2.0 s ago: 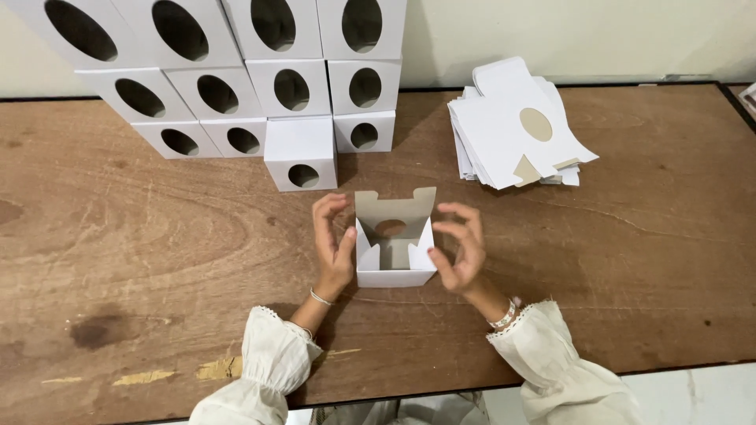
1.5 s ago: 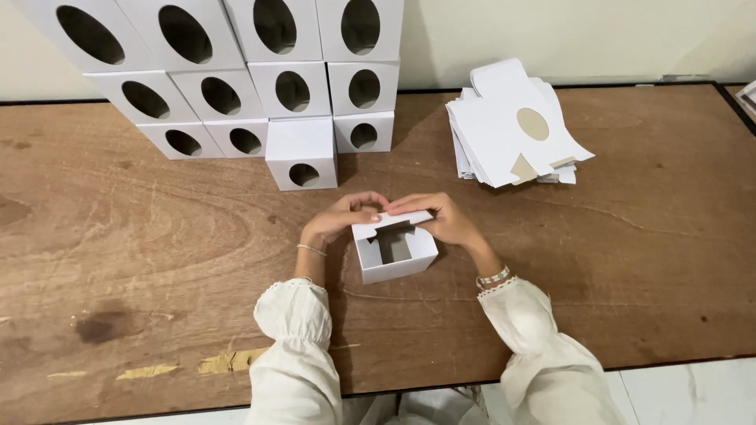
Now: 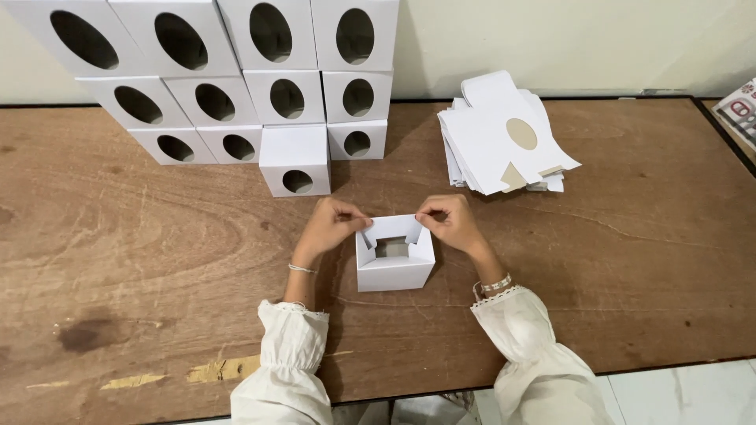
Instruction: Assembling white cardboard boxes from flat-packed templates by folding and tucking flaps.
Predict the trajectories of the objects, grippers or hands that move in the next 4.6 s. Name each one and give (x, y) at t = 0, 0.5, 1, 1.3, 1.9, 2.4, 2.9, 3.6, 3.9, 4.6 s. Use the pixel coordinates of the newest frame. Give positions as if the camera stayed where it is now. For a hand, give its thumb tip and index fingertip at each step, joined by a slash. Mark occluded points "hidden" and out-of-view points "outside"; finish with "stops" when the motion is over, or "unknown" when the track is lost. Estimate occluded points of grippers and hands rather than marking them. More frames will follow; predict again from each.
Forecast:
white cardboard box with oval window: (395, 253) (395, 255) (397, 265) (389, 215) (389, 212) (390, 214) (395, 213) (359, 136) (289, 128) (286, 126)
left hand: (369, 226)/(372, 224) (381, 228)/(386, 226) (394, 242)/(396, 233) (374, 198)/(372, 195) (375, 200)/(375, 201) (387, 210)/(382, 208) (383, 225)/(378, 213) (341, 188)/(330, 166) (265, 170)/(260, 155) (261, 167)/(256, 163)
right hand: (418, 215)/(416, 221) (409, 222)/(406, 223) (399, 231)/(397, 228) (399, 227)/(402, 210) (390, 225)/(406, 206) (393, 227)/(419, 198) (397, 234)/(421, 183) (373, 171)/(405, 134) (311, 156)/(335, 129) (320, 167)/(325, 156)

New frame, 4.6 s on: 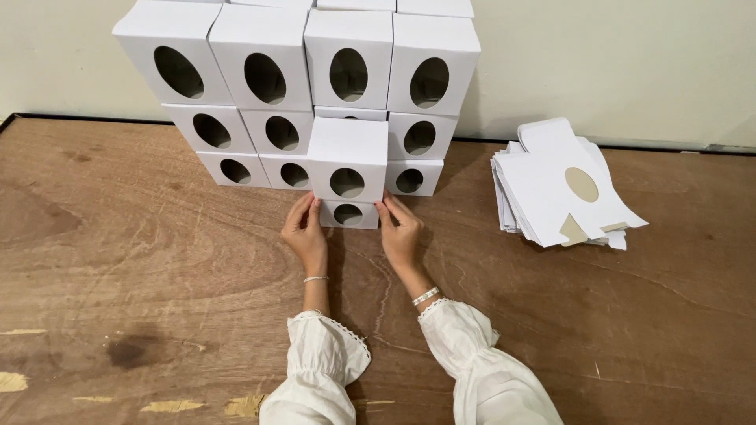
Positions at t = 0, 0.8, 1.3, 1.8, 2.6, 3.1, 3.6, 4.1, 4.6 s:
white cardboard box template with oval window: (565, 184) (565, 184) (565, 184) (570, 185) (563, 188) (575, 189) (499, 191) (506, 239) (557, 261)
left hand: (317, 198)/(313, 194) (317, 196)/(312, 193) (359, 208)/(334, 195) (532, 243)/(526, 219) (545, 243)/(532, 209) (486, 209)/(506, 164) (475, 232)/(473, 216) (490, 272)/(499, 209) (519, 371)/(530, 201)
right hand: (375, 203)/(382, 192) (379, 205)/(381, 198) (437, 194)/(443, 177) (527, 228)/(548, 199) (537, 219)/(534, 217) (624, 224)/(624, 230) (504, 246)/(550, 192) (487, 284)/(510, 219) (634, 368)/(514, 244)

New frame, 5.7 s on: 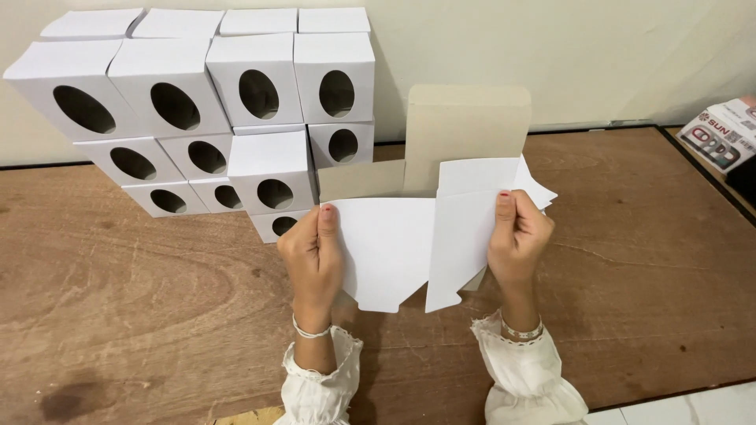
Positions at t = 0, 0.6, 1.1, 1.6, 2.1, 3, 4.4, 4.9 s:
white cardboard box template with oval window: (431, 218) (427, 219) (423, 243) (408, 223) (405, 218) (405, 211) (420, 222) (421, 258)
left hand: (322, 205)/(337, 242) (328, 220)/(339, 248) (332, 335)/(377, 254) (408, 294)/(389, 199) (404, 278)/(395, 193) (414, 269)/(407, 192) (386, 255)/(347, 186) (396, 311)/(384, 190)
right hand: (509, 192)/(495, 222) (515, 195)/(499, 214) (511, 209)/(496, 226) (499, 243)/(507, 204) (431, 220)/(439, 221) (416, 232)/(419, 238) (435, 263)/(446, 268) (475, 283)/(473, 274)

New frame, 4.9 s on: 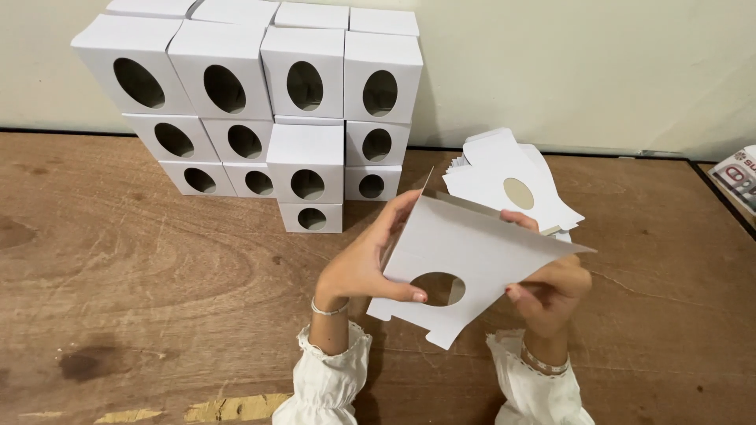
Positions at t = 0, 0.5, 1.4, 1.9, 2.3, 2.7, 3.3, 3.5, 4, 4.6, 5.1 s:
white cardboard box template with oval window: (455, 260) (429, 221) (428, 238) (425, 229) (413, 247) (419, 236) (460, 299) (465, 288) (454, 292) (471, 300) (451, 301)
left hand: (426, 309)/(425, 189) (418, 254)/(423, 179) (429, 256)/(419, 249) (421, 236)/(410, 243) (422, 245)/(407, 240) (435, 256)/(428, 247) (438, 303)/(440, 299) (436, 267)/(443, 236) (454, 241)/(462, 220) (466, 261)/(466, 246) (456, 256)/(460, 252)
right hand: (507, 290)/(505, 281) (459, 238)/(469, 219) (440, 250)/(441, 236) (456, 238)/(455, 239) (439, 245)/(445, 257) (440, 243)/(432, 240) (533, 252)/(545, 174) (531, 217)/(522, 227) (473, 244)/(473, 243) (480, 249)/(491, 245) (466, 254)/(466, 254)

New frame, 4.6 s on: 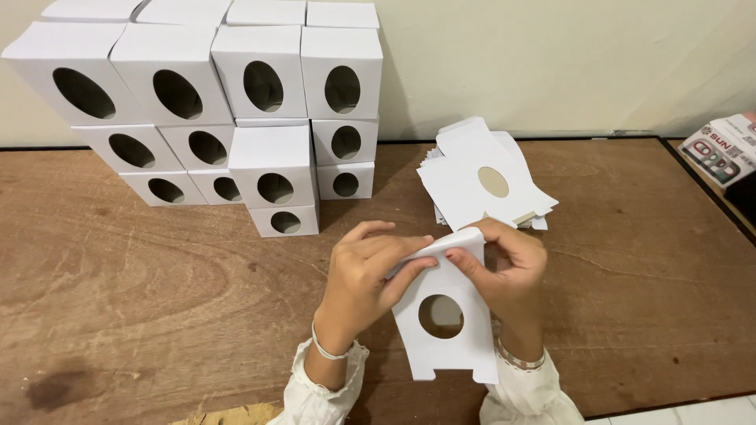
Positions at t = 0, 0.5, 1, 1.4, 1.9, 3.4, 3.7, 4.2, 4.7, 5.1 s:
white cardboard box template with oval window: (441, 301) (420, 303) (420, 296) (436, 326) (401, 296) (418, 277) (412, 268) (421, 261) (428, 277) (414, 274)
left hand: (433, 261)/(432, 246) (423, 257)/(427, 253) (420, 255)/(417, 248) (408, 251)/(417, 256) (423, 269)/(414, 214) (408, 276)/(406, 287) (408, 283)/(405, 284) (411, 270)/(401, 274) (419, 288)/(410, 277) (418, 278)/(414, 276)
right hand: (448, 247)/(459, 242) (434, 254)/(434, 254) (448, 250)/(454, 250) (475, 240)/(472, 243) (445, 247)/(432, 236) (444, 281)/(436, 309) (458, 289)/(436, 262) (463, 274)/(457, 277) (463, 272)/(457, 281) (425, 272)/(430, 280)

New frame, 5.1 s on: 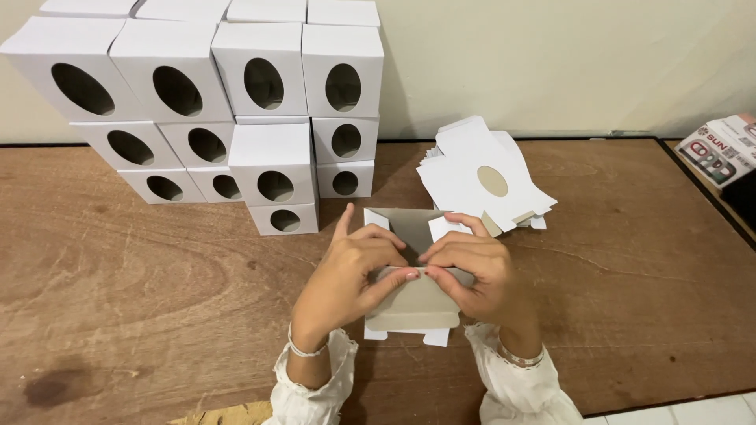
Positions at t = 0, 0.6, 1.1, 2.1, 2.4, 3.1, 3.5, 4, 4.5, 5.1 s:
white cardboard box template with oval window: (413, 272) (417, 274) (438, 261) (448, 286) (415, 261) (424, 240) (432, 240) (440, 249) (437, 245) (448, 257)
left hand: (418, 276)/(414, 274) (433, 281)/(428, 265) (410, 308)/(397, 195) (407, 238)/(406, 251) (369, 224)/(380, 237) (408, 251)/(405, 198) (435, 268)/(429, 223) (422, 285)/(423, 272) (449, 282)/(444, 274) (431, 319)/(431, 223)
right hand: (425, 270)/(429, 278) (445, 270)/(443, 277) (500, 273)/(490, 273) (471, 279)/(481, 254) (438, 265)/(445, 193) (433, 269)/(462, 194) (447, 272)/(458, 230) (481, 281)/(490, 258) (468, 276)/(474, 271) (515, 275)/(522, 220)

